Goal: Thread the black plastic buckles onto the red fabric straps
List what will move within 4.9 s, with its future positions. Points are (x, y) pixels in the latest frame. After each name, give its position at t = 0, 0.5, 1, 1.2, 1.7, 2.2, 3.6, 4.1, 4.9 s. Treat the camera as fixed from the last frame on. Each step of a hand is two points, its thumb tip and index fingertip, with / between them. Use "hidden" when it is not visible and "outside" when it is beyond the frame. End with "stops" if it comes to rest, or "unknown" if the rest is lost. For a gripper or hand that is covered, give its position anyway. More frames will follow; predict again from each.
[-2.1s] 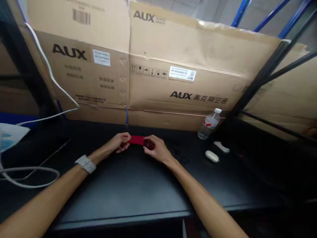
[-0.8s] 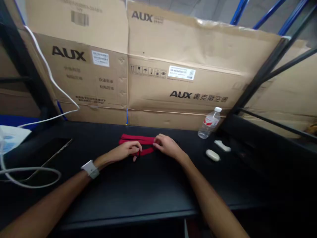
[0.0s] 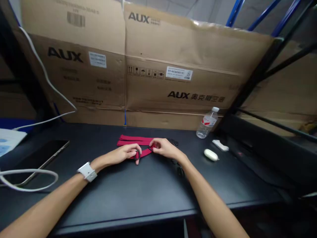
right hand: (154, 149)/(150, 148) (155, 148)/(151, 146) (154, 150)/(150, 146) (153, 150)/(149, 146) (146, 146)/(146, 145) (142, 153)/(142, 151) (144, 152)/(141, 155) (147, 143)/(148, 143) (140, 147)/(145, 147)

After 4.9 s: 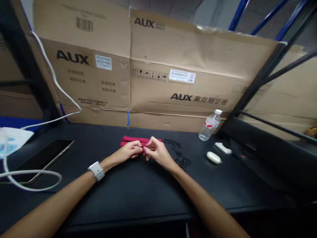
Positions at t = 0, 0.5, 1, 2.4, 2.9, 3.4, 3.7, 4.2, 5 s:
red fabric strap with black buckles: (143, 151) (144, 153) (145, 151) (144, 141) (134, 131) (133, 132) stops
red fabric strap: (124, 143) (124, 143) (124, 143) (124, 143) (124, 143) (124, 143) (124, 143) (124, 143) (137, 145)
black plastic buckle: hidden hidden hidden hidden hidden hidden hidden (179, 152) (154, 144)
left hand: (144, 149)/(141, 151) (144, 150)/(140, 152) (144, 148)/(139, 150) (137, 139)/(136, 138) (130, 129)/(131, 130) (131, 132)/(131, 132) (131, 144)/(133, 141) (126, 139)/(131, 140) (129, 144)/(128, 142)
right hand: (144, 149)/(148, 149) (143, 153)/(144, 154) (141, 158)/(141, 148) (149, 147)/(148, 140) (140, 135)/(140, 132) (141, 136)/(141, 130) (167, 141)/(166, 141) (179, 157)/(179, 152) (153, 144)/(153, 143)

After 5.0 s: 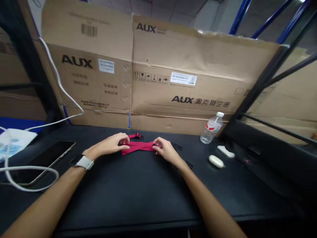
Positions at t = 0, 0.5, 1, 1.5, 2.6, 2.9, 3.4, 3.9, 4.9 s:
red fabric strap: (138, 147) (138, 146) (118, 143) (120, 166) (116, 172) (142, 150) (147, 158) (151, 156) (145, 150)
black plastic buckle: (155, 146) (154, 146) (152, 146) (148, 144) (144, 154) (156, 151) (170, 159) (170, 159) hidden
black plastic buckle: hidden hidden hidden hidden hidden hidden hidden (157, 144) (145, 146)
left hand: (129, 147)/(129, 144) (125, 151)/(130, 149) (120, 125)/(120, 124) (142, 145)/(141, 148) (144, 155)/(149, 146) (140, 153)/(143, 147) (139, 155)/(141, 155) (143, 149)/(143, 150) (143, 147)/(143, 147)
right hand: (154, 146)/(154, 145) (154, 150)/(152, 145) (152, 146)/(152, 141) (150, 145)/(149, 141) (145, 154)/(145, 152) (159, 152)/(156, 149) (168, 143)/(168, 141) (157, 141)/(158, 140) (146, 148)/(146, 151)

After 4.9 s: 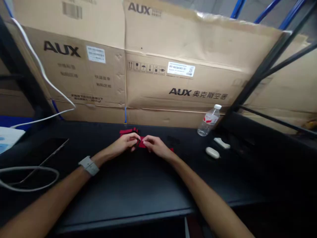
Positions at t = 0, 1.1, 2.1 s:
left hand: (140, 141)/(140, 141) (142, 144)/(140, 143) (132, 139)/(132, 135)
right hand: (143, 143)/(143, 145) (143, 149)/(143, 138) (142, 147)/(142, 140)

